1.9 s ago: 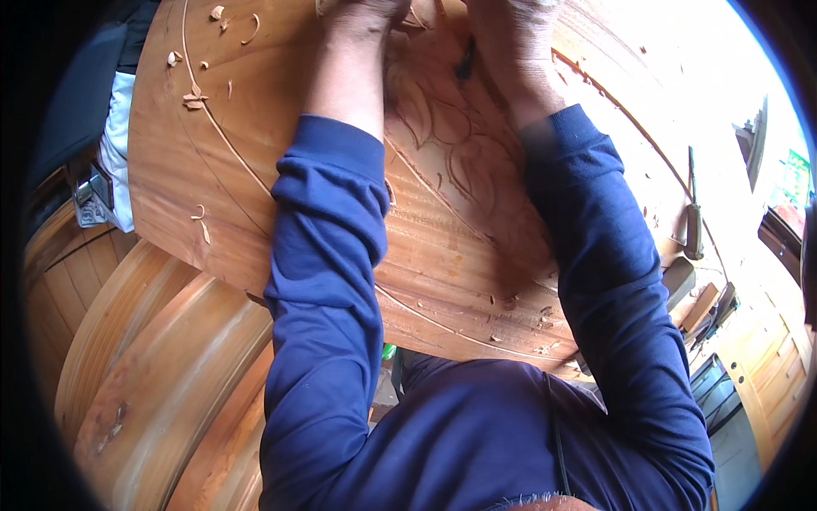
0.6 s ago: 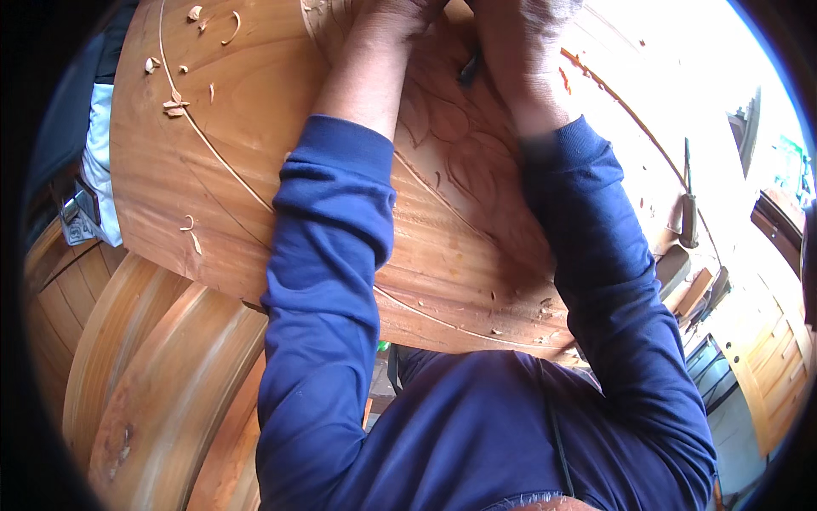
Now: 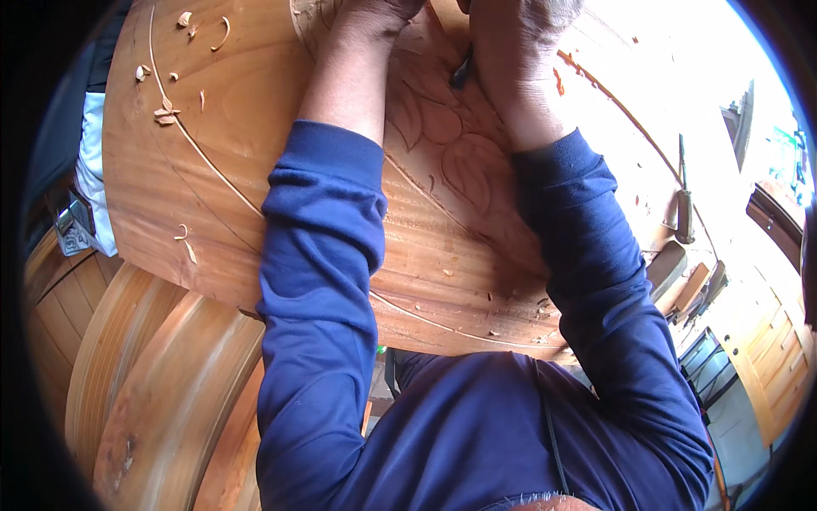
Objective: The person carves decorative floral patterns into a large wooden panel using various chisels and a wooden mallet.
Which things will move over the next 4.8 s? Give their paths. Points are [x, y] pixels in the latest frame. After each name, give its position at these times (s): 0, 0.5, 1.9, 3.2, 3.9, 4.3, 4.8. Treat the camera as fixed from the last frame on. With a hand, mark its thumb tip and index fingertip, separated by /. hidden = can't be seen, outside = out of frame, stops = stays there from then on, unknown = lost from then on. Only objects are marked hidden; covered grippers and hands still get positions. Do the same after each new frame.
carving chisel with dark wooden handle: [475, 43] [524, 43] [620, 221] [506, 224] [513, 249] [493, 265] [517, 249]

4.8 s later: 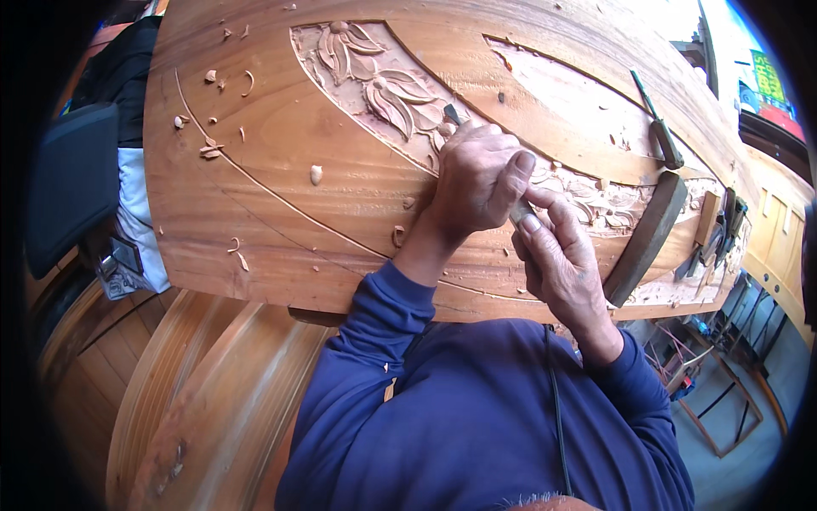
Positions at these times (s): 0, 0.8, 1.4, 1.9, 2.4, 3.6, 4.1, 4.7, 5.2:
carving chisel with dark wooden handle: [508, 194] [517, 176] [519, 176] [512, 186] [515, 193] [489, 39] [475, 38] [489, 57] [557, 87]
left hand: [531, 155]/[514, 176] [524, 123]/[514, 154] [525, 133]/[516, 153] [513, 133]/[502, 156] [431, 123]/[414, 94] outside outside outside outside
right hand: [529, 220]/[518, 188] [537, 190]/[517, 166] [544, 192]/[522, 171] [527, 201]/[511, 176] [535, 243]/[525, 199] outside outside outside [620, 41]/[610, 39]

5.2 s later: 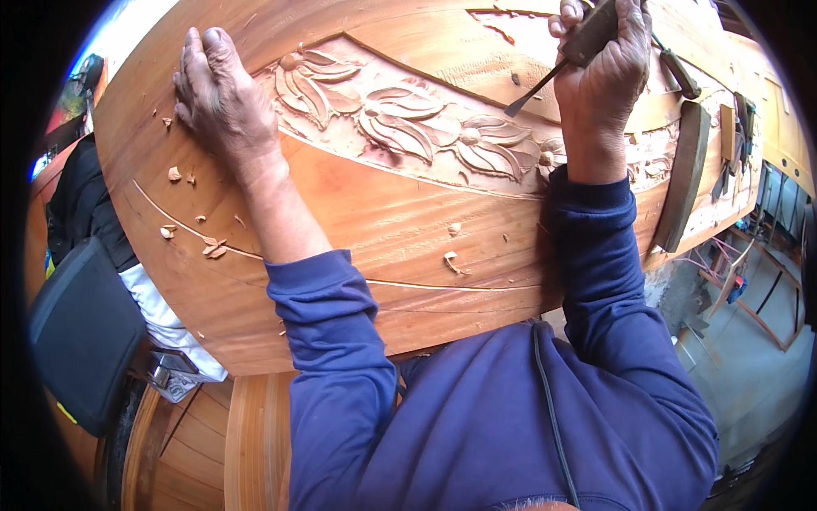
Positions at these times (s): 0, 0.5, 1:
carving chisel with dark wooden handle: [574, 54] [453, 13] [450, 31]
left hand: [217, 31]/[198, 30] outside unknown

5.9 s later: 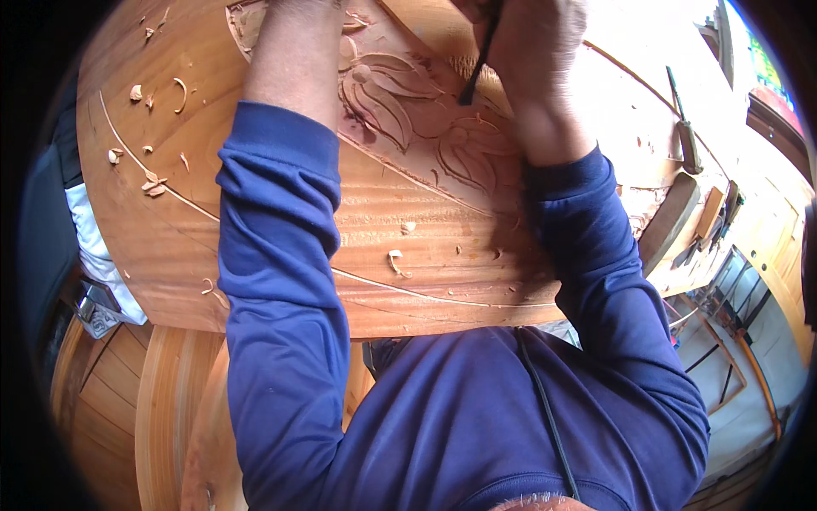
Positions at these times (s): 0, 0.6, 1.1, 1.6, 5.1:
carving chisel with dark wooden handle: [492, 26] [485, 33] [496, 29] [535, 46] [513, 56]

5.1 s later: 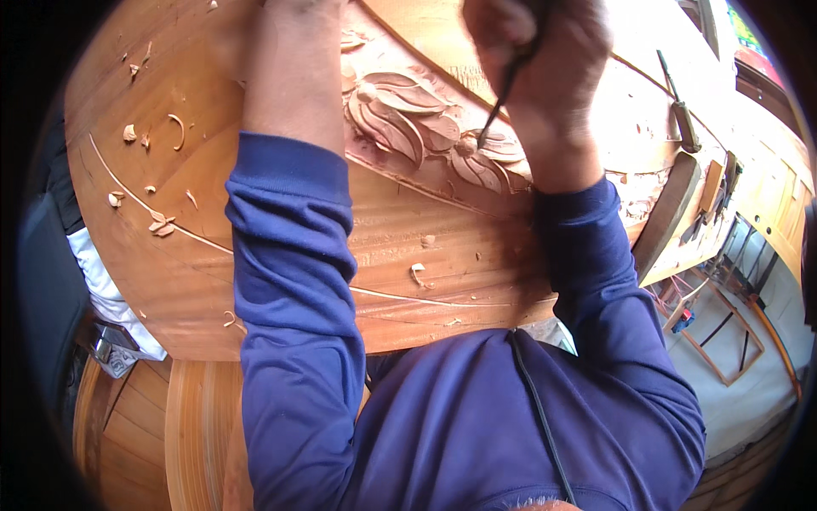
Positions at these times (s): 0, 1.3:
carving chisel with dark wooden handle: [518, 61] [507, 47]

